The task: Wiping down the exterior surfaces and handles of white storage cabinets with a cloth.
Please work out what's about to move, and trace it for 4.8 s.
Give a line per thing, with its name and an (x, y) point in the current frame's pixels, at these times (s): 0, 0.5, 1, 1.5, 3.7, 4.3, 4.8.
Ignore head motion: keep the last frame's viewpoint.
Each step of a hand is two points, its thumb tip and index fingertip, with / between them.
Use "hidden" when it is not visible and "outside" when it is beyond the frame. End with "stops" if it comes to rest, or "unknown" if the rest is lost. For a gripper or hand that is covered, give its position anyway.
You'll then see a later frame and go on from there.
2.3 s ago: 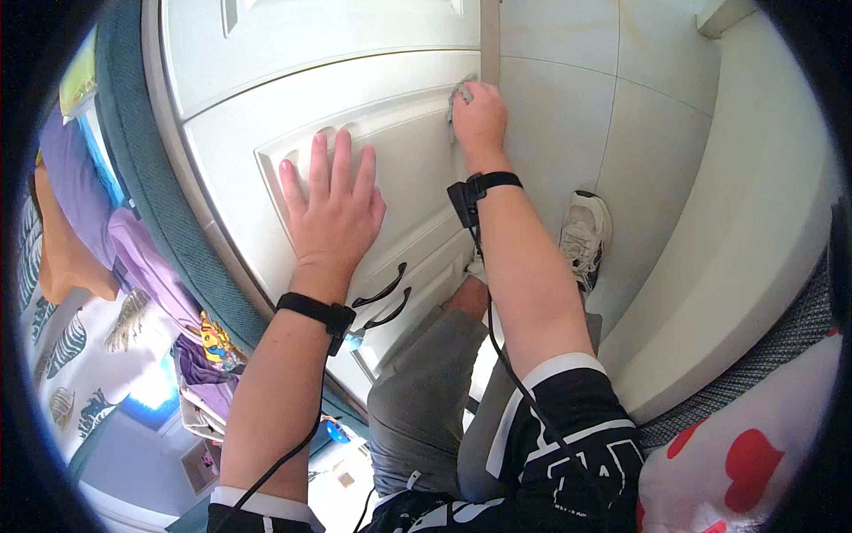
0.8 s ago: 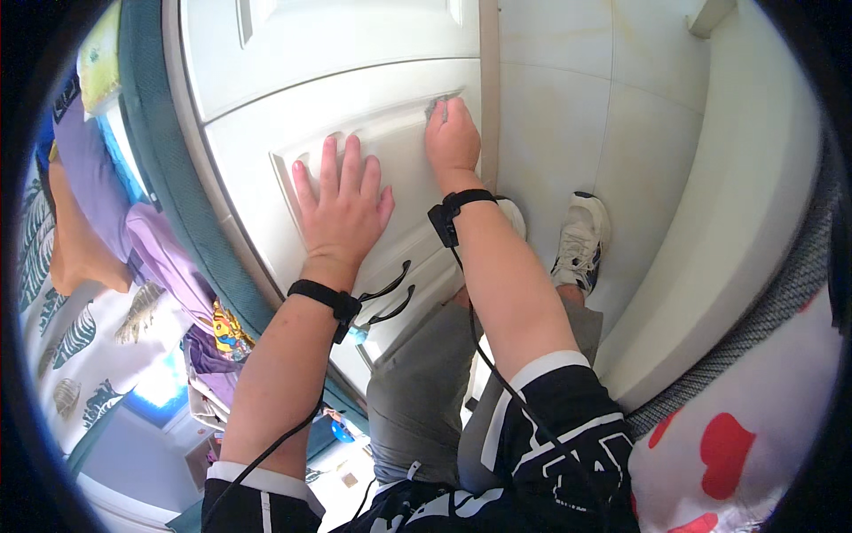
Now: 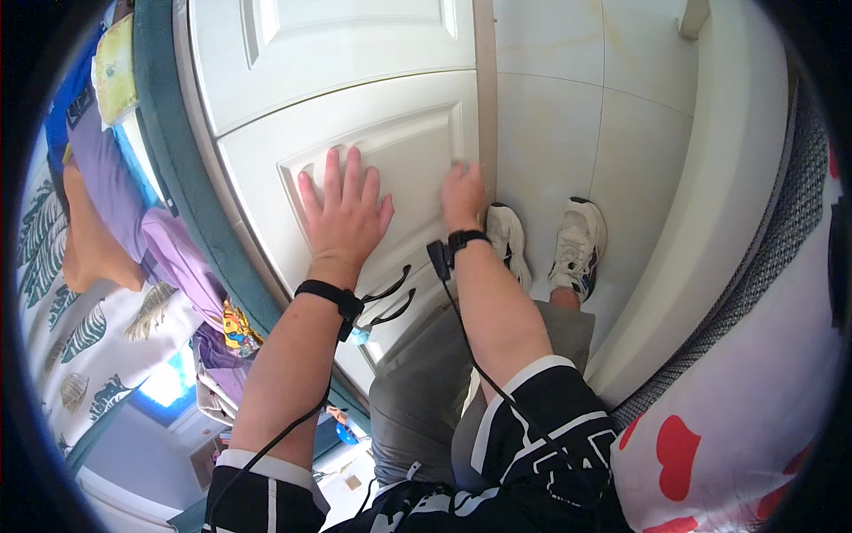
small gray cloth: (459, 168) (481, 197) (452, 176) (480, 163) (496, 92) (451, 83) (283, 110)
left hand: (386, 194)/(369, 169) (392, 182)/(387, 161) (381, 185)/(382, 164) (387, 183)/(389, 160) (372, 285)/(357, 258) (375, 285)/(358, 259) (272, 312)/(250, 309)
right hand: (460, 159)/(464, 165) (479, 191)/(484, 198) (448, 175)/(454, 177) (479, 164)/(482, 162) (488, 75)/(490, 80) (450, 46)/(461, 50) (284, 124)/(290, 118)

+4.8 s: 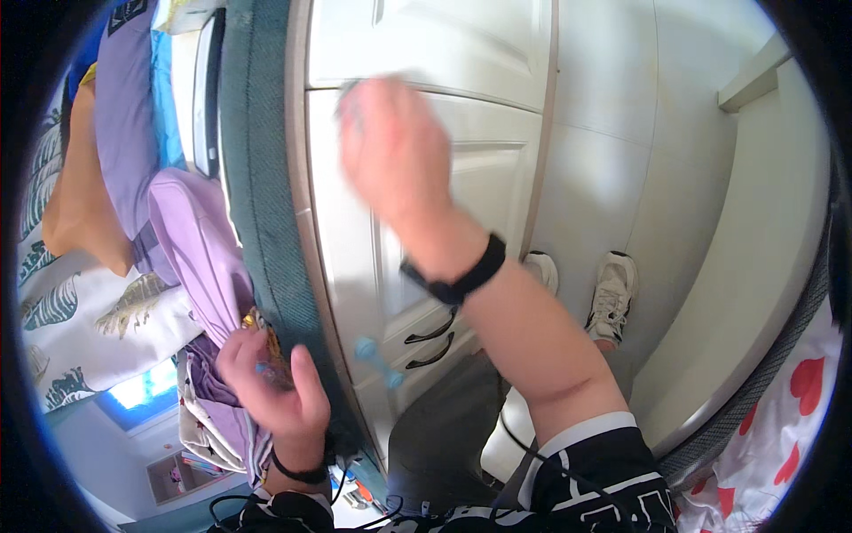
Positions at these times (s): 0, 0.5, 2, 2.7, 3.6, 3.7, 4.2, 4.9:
small gray cloth: (351, 101) (323, 61) (338, 61) (368, 46) (350, 4) (343, 22) outside outside
left hand: (290, 350)/(260, 343) (297, 352)/(288, 338) (296, 39)/(259, 58) (310, 30)/(281, 44) (343, 79)/(317, 102) (348, 76)/(322, 99) (347, 71)/(323, 94) (346, 97)/(320, 114)
right hand: (348, 119)/(357, 113) (329, 57)/(345, 55) (340, 61)/(356, 64) (368, 34)/(381, 48) outside (346, 12)/(364, 17) (353, 16)/outside outside

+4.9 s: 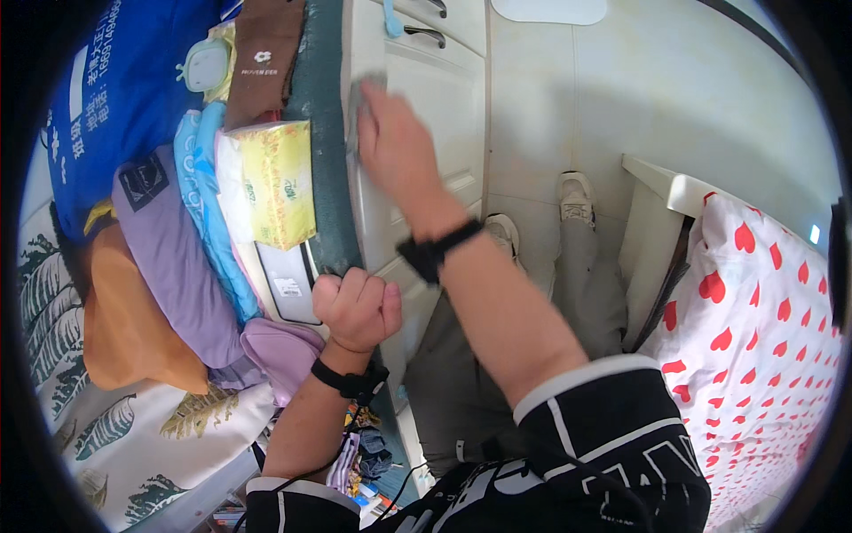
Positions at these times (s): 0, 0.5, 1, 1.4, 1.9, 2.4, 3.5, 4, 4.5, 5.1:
small gray cloth: (363, 104) (367, 97) (379, 48) (375, 43) (394, 97) (391, 74) (428, 84) (393, 84) (386, 94) (376, 107)
left hand: (392, 279)/(380, 291) (389, 280)/(377, 292) (401, 275)/(391, 287) (398, 278)/(386, 289) (395, 279)/(384, 289) (392, 283)/(382, 292) (396, 282)/(387, 289) (402, 279)/(389, 292) (381, 262)/(373, 275) (401, 270)/(386, 286)
right hand: (366, 96)/(367, 78) (363, 98)/(360, 76) (383, 61)/(374, 41) (387, 44)/(388, 24) (396, 74)/(401, 74) (400, 64)/(409, 61) (424, 61)/(432, 59) (392, 95)/(398, 91) (375, 88)/(381, 74) (388, 82)/(400, 81)

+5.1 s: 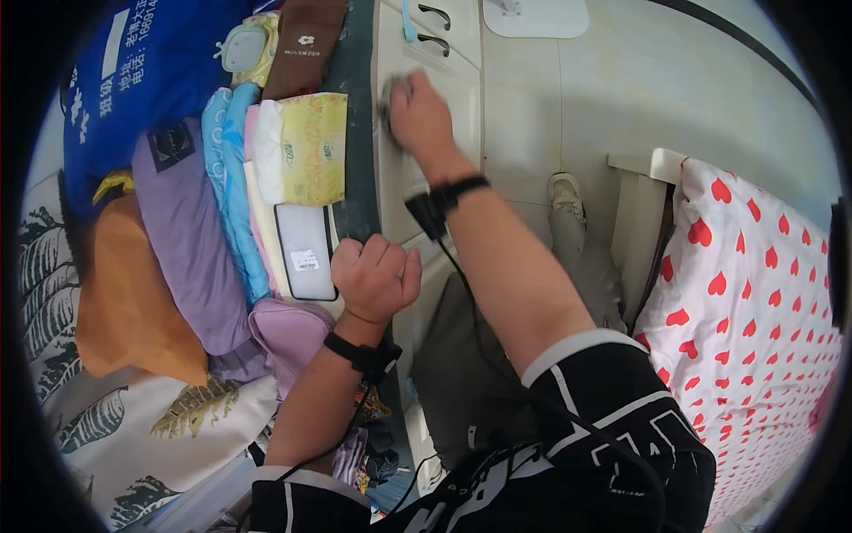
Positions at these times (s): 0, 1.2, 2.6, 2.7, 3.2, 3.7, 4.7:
small gray cloth: (391, 104) (418, 179) (406, 169) (408, 161) (406, 113) (418, 104) (447, 196)
left hand: (414, 246)/(401, 260) (413, 247)/(400, 257) (398, 258)/(389, 266) (402, 256)/(391, 265) (399, 271)/(389, 275) (406, 271)/(392, 276) (400, 246)/(393, 256)
right hand: (403, 81)/(412, 83) (419, 164)/(426, 156) (422, 159)/(430, 162) (418, 153)/(427, 155) (420, 115)/(423, 109) (420, 101)/(425, 96) (443, 194)/(452, 190)

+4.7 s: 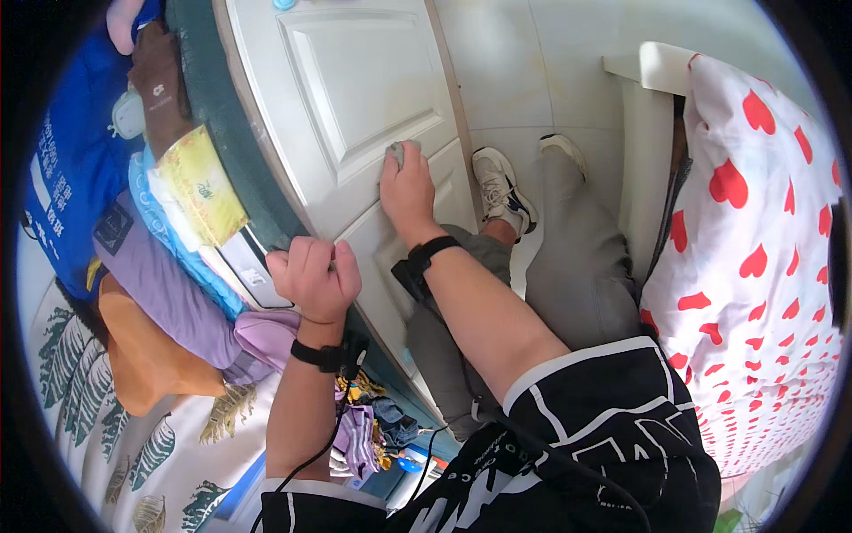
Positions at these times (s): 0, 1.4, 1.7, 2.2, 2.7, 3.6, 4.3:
small gray cloth: (401, 152) (426, 64) (439, 102) (426, 74) (424, 88) (436, 98) (420, 86)
left hand: (337, 239)/(334, 251) (343, 303)/(330, 310) (335, 251)/(325, 257) (342, 149)/(316, 103) (348, 143)/(316, 100) (352, 153)/(332, 118) (354, 146)/(336, 112)
right hand: (394, 152)/(406, 143) (430, 59)/(439, 62) (440, 82)/(447, 86) (423, 65)/(428, 65) (422, 87)/(426, 80) (432, 93)/(436, 89) (416, 83)/(422, 80)

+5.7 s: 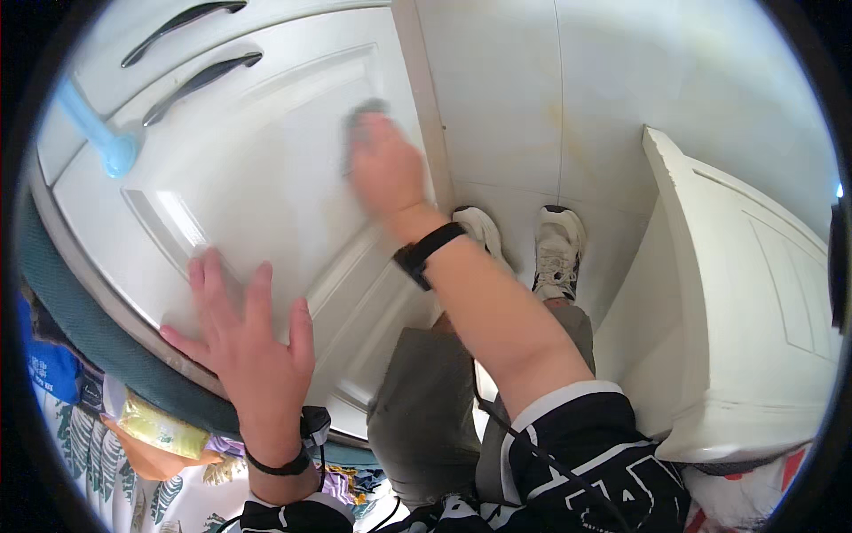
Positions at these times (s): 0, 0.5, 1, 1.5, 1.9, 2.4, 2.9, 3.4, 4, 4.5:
small gray cloth: (362, 128) (399, 64) (384, 81) (382, 68) (344, 28) (304, 68) (306, 46) (346, 18) (222, 110) (201, 131)
left hand: (289, 304)/(262, 266) (294, 309)/(266, 272) (293, 304)/(263, 265) (297, 307)/(267, 268) (306, 309)/(268, 270) (250, 320)/(213, 287) (266, 304)/(218, 266) (281, 299)/(229, 257) stops
right hand: (363, 140)/(367, 128) (398, 74)/(411, 47) (381, 95)/(380, 78) (381, 77)/(387, 49) (338, 40)/(344, 25) (311, 68)/(320, 54) (301, 68)/(310, 52) (339, 22)/(350, 13) (220, 154)/(223, 105) (213, 159)/(214, 102)

